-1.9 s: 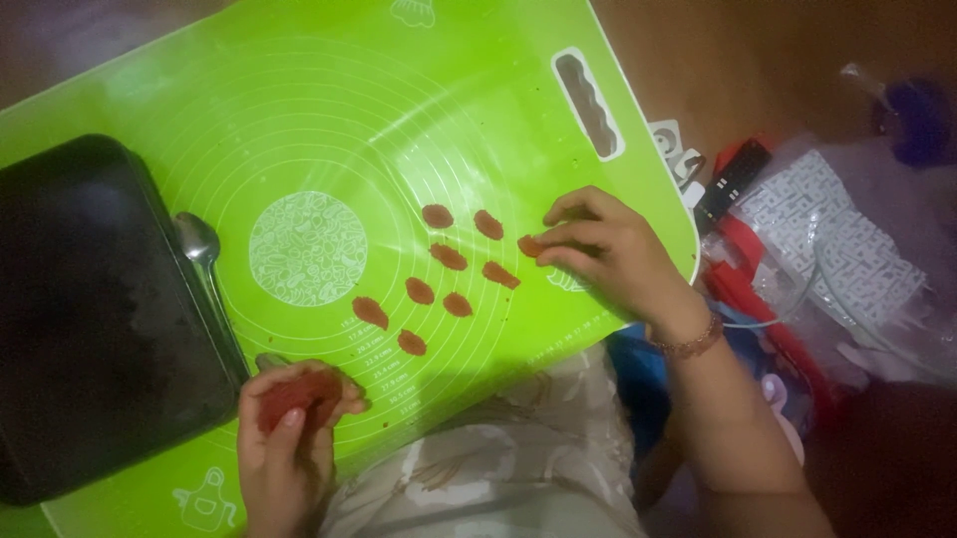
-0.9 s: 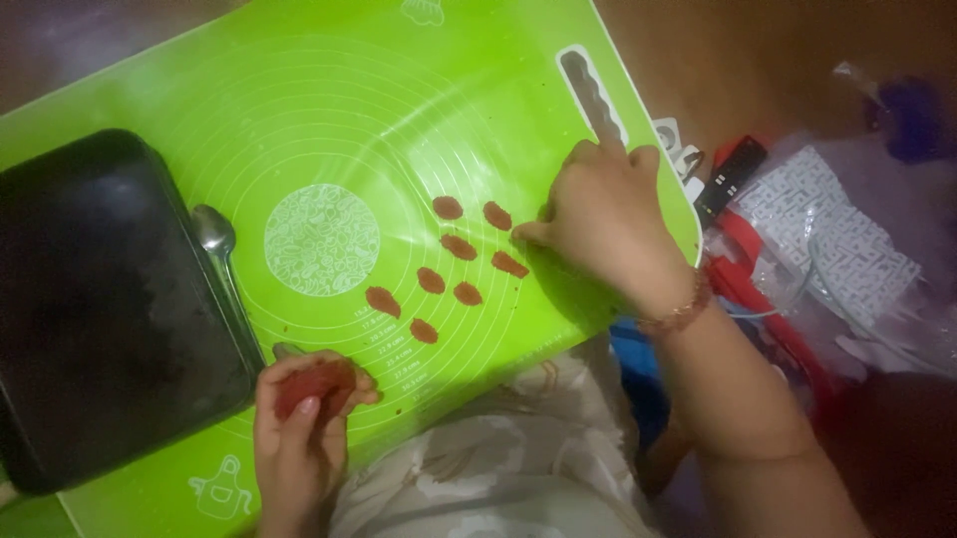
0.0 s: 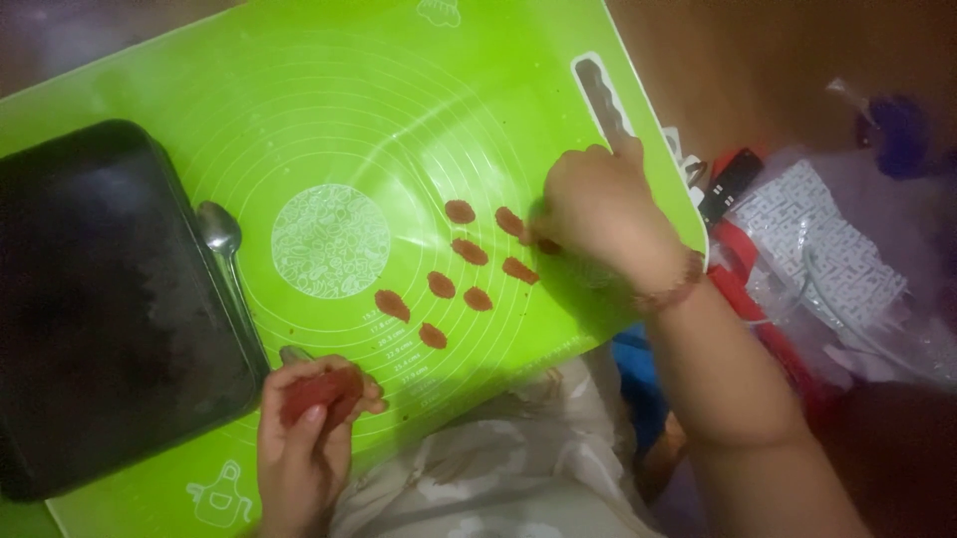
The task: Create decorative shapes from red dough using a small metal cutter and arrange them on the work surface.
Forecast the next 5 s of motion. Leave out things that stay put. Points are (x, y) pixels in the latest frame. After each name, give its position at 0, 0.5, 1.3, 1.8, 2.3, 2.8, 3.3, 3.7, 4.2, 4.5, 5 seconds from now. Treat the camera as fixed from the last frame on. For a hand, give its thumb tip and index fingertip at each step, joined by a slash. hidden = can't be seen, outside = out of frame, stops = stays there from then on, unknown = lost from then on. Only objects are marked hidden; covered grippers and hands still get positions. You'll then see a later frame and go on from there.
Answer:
red dough piping bag with metal tip: (320, 392) (315, 386) (321, 386) (330, 386) (330, 392) (332, 394) (326, 399) (323, 396) (325, 394) (333, 395) (342, 395)
left hand: (325, 407)/(322, 372) (321, 403)/(316, 365) (326, 403)/(323, 368) (338, 400)/(334, 366) (338, 406)/(336, 373) (338, 409)/(334, 375) (329, 415)/(329, 382) (328, 414)/(327, 381) (332, 412)/(327, 379) (337, 411)/(334, 376) (345, 407)/(343, 376)
right hand: (541, 233)/(563, 249) (547, 238)/(534, 235) (539, 198)/(530, 197) (514, 243)/(524, 216) (520, 241)/(521, 224) (540, 208)/(518, 201) (511, 227)/(490, 231) (505, 230)/(495, 227) (511, 217)/(491, 209) (475, 238)/(481, 206) (476, 232)/(481, 218)

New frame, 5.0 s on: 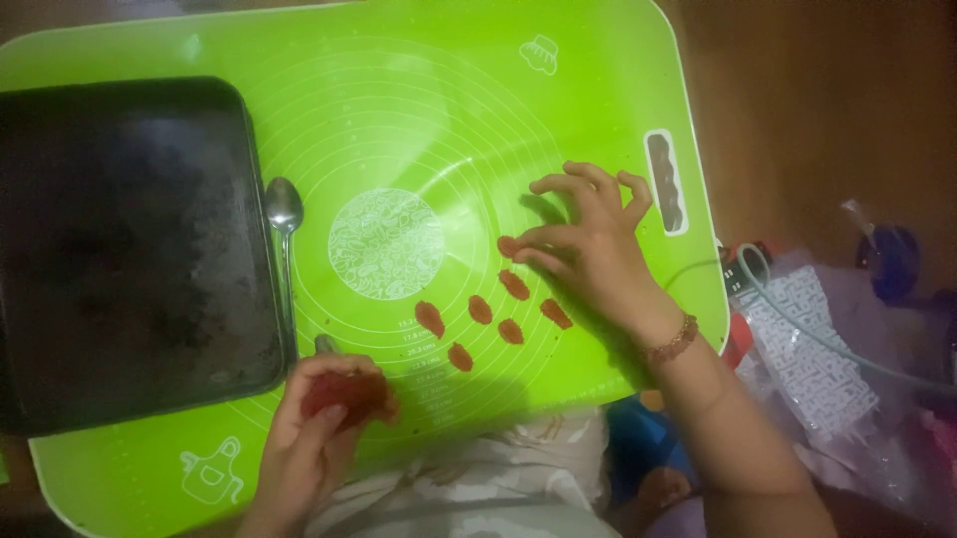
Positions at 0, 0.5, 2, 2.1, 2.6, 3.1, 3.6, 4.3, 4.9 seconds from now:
small red dough piece: (508, 247) hidden (514, 244) (513, 244) (538, 255) stops
small red dough piece: (555, 314) (555, 314) (555, 314) (555, 314) (555, 314) (561, 312) (563, 317) (575, 316) (570, 317)
right hand: (513, 261)/(521, 249) (494, 254)/(519, 254) (504, 237)/(498, 250) (503, 239)/(503, 250) (570, 341)/(591, 313) (562, 329)/(570, 315) (566, 329)/(567, 314) (551, 308)/(570, 318) (555, 345)/(569, 315)

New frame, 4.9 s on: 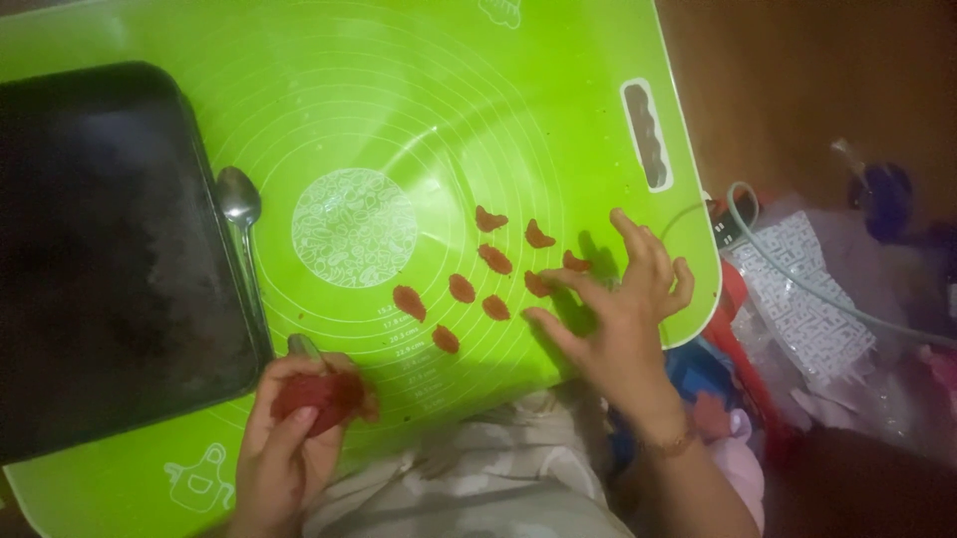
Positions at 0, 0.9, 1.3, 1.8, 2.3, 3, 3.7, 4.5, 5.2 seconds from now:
right hand: (526, 314)/(537, 282) (555, 276)/(558, 259) (501, 284)/(516, 262) (495, 287)/(511, 261) (479, 254)/(516, 264) (487, 245)/(510, 272) (505, 284)/(510, 269) (499, 330)/(515, 307) (508, 323)/(515, 310)

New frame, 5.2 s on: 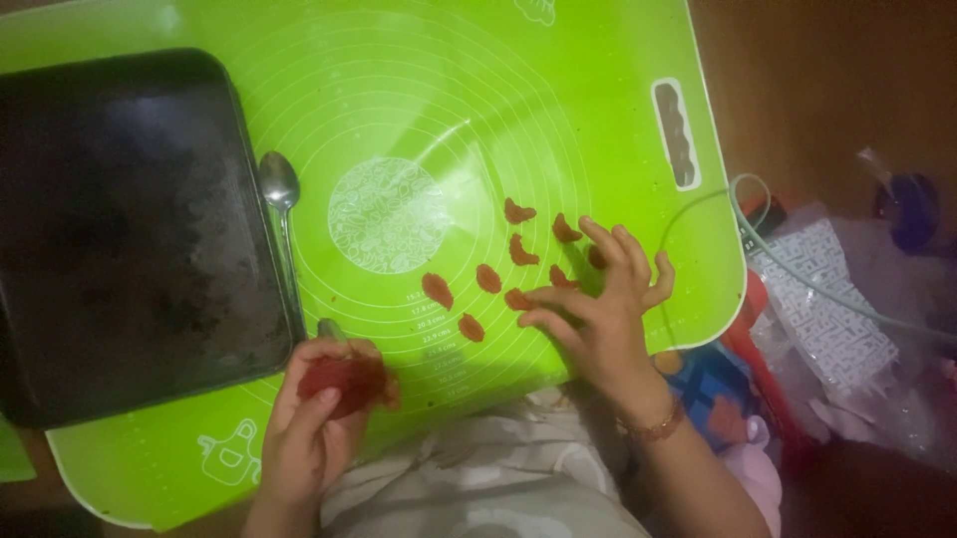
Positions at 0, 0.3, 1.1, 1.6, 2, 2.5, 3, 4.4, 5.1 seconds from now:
red dough piping bag with metal tip: (341, 378) (342, 380) (347, 384) (351, 388) (352, 392) stops
left hand: (338, 393)/(345, 357) (339, 394)/(345, 359) (341, 398)/(347, 363) (347, 400)/(354, 366) stops
right hand: (522, 315)/(529, 303) (508, 331)/(532, 301) (508, 295)/(519, 310) (491, 295)/(511, 290) (491, 293)/(505, 295) (478, 288)/(505, 293) (506, 293)/(473, 272) (536, 323)/(551, 296) (544, 322)/(553, 296)

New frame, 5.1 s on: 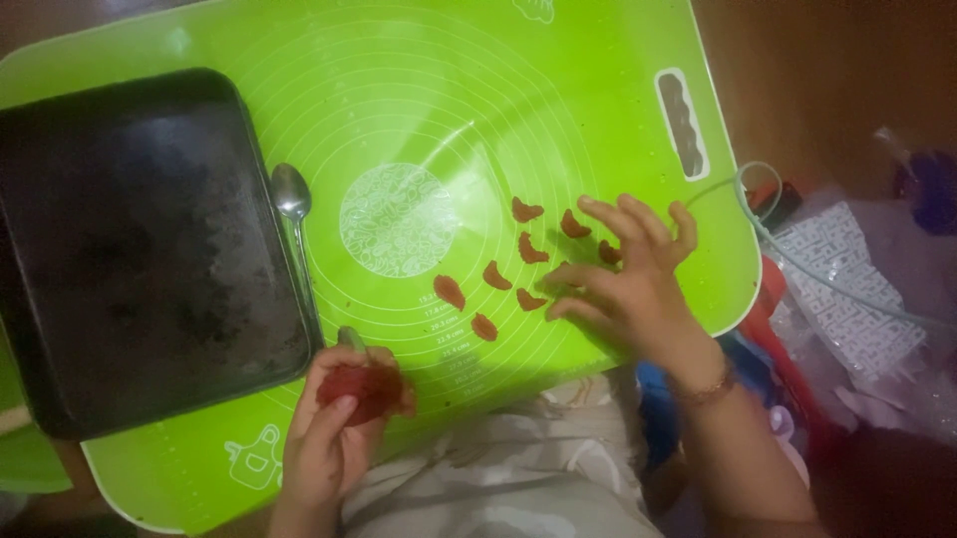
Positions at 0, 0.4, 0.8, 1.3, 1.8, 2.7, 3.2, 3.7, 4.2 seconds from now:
red dough piping bag with metal tip: (360, 387) (358, 385) (363, 387) (364, 391) (368, 391) (377, 391) stops
small red dough piece: (483, 327) (483, 327) (486, 327) (486, 330) (489, 327) hidden hidden hidden (458, 338)
left hand: (356, 400)/(363, 366) (356, 398)/(361, 363) (362, 398)/(369, 365) (363, 401)/(369, 370) (366, 402)/(373, 370) (377, 403)/(386, 371) stops
right hand: (543, 313)/(551, 287) (533, 325)/(532, 291) (478, 347)/(497, 328) (472, 376)/(501, 323) (484, 309)/(499, 330) (453, 306)/(472, 297) (445, 310)/(481, 288) (450, 272)/(468, 293) (470, 297)/(458, 290)

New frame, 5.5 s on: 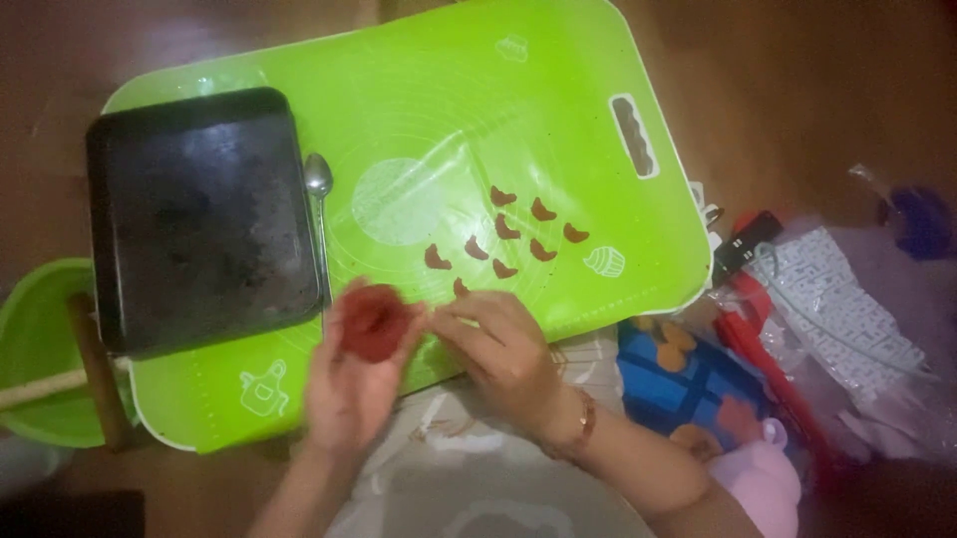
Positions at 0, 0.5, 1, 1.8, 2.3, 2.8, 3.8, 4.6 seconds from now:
red dough piping bag with metal tip: (374, 321) (488, 296) (530, 204) (576, 152) (592, 157) (590, 156) (629, 205) (635, 214)
left hand: (342, 320)/(365, 281) (460, 286)/(471, 257) (522, 204)/(561, 172) (587, 138)/(585, 154) (590, 144)/(592, 164) (608, 144)/(604, 148) (644, 196)/(630, 196) (619, 202)/(644, 193)
right hand: (430, 339)/(424, 324) (509, 349)/(496, 329) (535, 205)/(543, 187) (591, 149)/(592, 148) (611, 144)/(606, 150) (608, 154)/(599, 161) (631, 207)/(622, 203) (626, 242)/(609, 174)

